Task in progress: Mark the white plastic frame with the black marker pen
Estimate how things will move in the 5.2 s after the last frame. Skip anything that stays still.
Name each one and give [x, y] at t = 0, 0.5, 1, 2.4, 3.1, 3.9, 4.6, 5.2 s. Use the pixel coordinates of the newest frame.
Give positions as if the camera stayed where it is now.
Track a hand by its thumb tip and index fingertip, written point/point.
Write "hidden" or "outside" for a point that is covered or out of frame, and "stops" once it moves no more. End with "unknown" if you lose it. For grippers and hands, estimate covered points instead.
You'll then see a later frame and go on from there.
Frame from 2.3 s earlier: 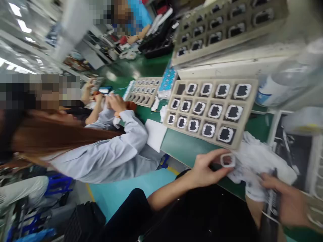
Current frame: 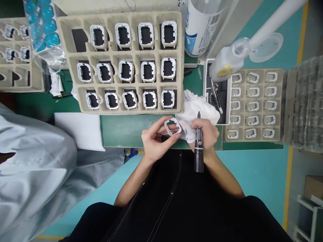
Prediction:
black marker pen: [199, 144] [233, 153] [206, 143] [195, 134] [202, 144] [193, 128] [206, 154] [197, 139]
white plastic frame: [173, 126] [175, 128] [171, 130] [142, 116] [67, 25] [73, 33] [78, 39] [78, 39]
white plastic frame: [98, 37] [98, 37] [98, 37] [98, 37] [98, 37] [97, 26] [174, 145] [178, 153]
left hand: [182, 135]/[173, 117] [184, 135]/[176, 118] [182, 140]/[172, 119] [159, 123]/[144, 102] [88, 48]/[80, 29] [109, 41]/[107, 18] [188, 168]/[178, 130] [191, 162]/[187, 161]
right hand: [188, 126]/[188, 128] [216, 131]/[221, 138] [192, 126]/[198, 125] [196, 119]/[192, 116] [213, 135]/[203, 127] [199, 127]/[202, 121] [194, 128]/[196, 119] [185, 127]/[184, 120]

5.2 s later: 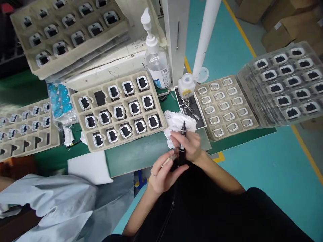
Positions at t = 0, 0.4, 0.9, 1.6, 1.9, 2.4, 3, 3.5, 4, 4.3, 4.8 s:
black marker pen: [182, 145] [196, 147] [184, 148] [181, 147] [182, 147] [181, 147] [180, 149] [179, 153] [180, 149] stops
white plastic frame: [168, 160] [159, 144] [160, 143] stops
left hand: [184, 166]/[170, 162] [173, 149]/[158, 134] [171, 148]/[161, 134] [168, 143]/[160, 136] stops
right hand: [172, 138]/[167, 133] [187, 148]/[180, 129] [169, 144]/[173, 141] [164, 142]/[167, 144] [164, 142]/[168, 144] [164, 142]/[167, 143] [163, 142]/[167, 147] [162, 145]/[165, 151] [163, 143]/[166, 148] [164, 143]/[167, 145] [164, 142]/[166, 145]

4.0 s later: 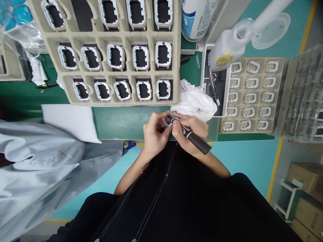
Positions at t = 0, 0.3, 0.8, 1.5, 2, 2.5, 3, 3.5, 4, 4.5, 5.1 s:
black marker pen: [191, 136] [193, 134] [191, 134] [192, 134] [192, 134] [189, 135] [190, 136] [196, 139] [197, 142] [197, 145] [195, 144]
left hand: [174, 122]/[169, 114] [175, 122]/[169, 114] [173, 123]/[169, 113] [173, 122]/[170, 114] [174, 122]/[170, 114] [173, 122]/[169, 114] [174, 122]/[169, 115] [179, 127]/[167, 114] [177, 134]/[165, 115] [176, 133]/[166, 115] [176, 129]/[169, 115]
right hand: [171, 122]/[173, 129] [173, 123]/[175, 127] [173, 122]/[175, 126] [174, 121]/[177, 127] [175, 121]/[178, 126] [173, 121]/[173, 127] [173, 122]/[172, 128] [177, 125]/[181, 131] [178, 129]/[182, 133] stops

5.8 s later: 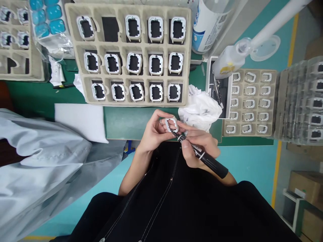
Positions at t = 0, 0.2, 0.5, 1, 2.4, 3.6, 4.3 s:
black marker pen: [201, 155] [201, 156] [205, 148] [215, 141] [210, 136] [197, 135] [197, 135]
white plastic frame: [172, 125] [172, 125] [175, 123] [161, 106] [110, 27] stops
white plastic frame: [133, 28] [133, 28] [133, 28] [133, 28] [153, 79] [170, 119] [172, 120]
left hand: [179, 135]/[169, 119] [178, 136]/[168, 119] [184, 135]/[173, 118] [170, 114]/[162, 94] [158, 88]/[142, 76] [178, 125]/[171, 112] [176, 123]/[173, 113]
right hand: [181, 141]/[185, 144] [181, 141]/[184, 148] [185, 135]/[190, 138] [201, 131]/[206, 126] [198, 124]/[199, 124] [179, 123]/[184, 125] [177, 121]/[180, 124]

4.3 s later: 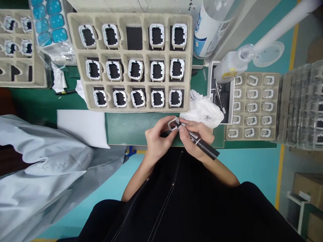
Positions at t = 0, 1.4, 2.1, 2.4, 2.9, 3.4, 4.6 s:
black marker pen: [199, 142] [196, 143] [196, 143] [196, 143] [197, 142] [198, 144] [201, 148]

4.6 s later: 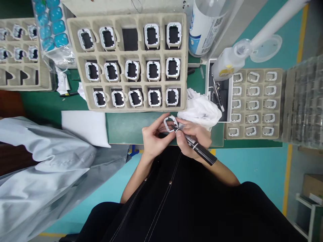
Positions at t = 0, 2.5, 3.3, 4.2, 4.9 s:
black marker pen: [197, 147] [208, 143] [200, 142] [201, 142] [203, 145]
white plastic frame: [171, 124] [129, 39] stops
white plastic frame: [152, 36] [174, 123] [175, 126] stops
left hand: [180, 131]/[171, 113] [185, 132]/[175, 116] [179, 129]/[177, 119] [178, 129]/[178, 122] [181, 131]/[175, 121]
right hand: [176, 132]/[180, 134] [190, 129]/[194, 129] [182, 128]/[184, 131] [182, 129]/[185, 131] [182, 130]/[184, 135]

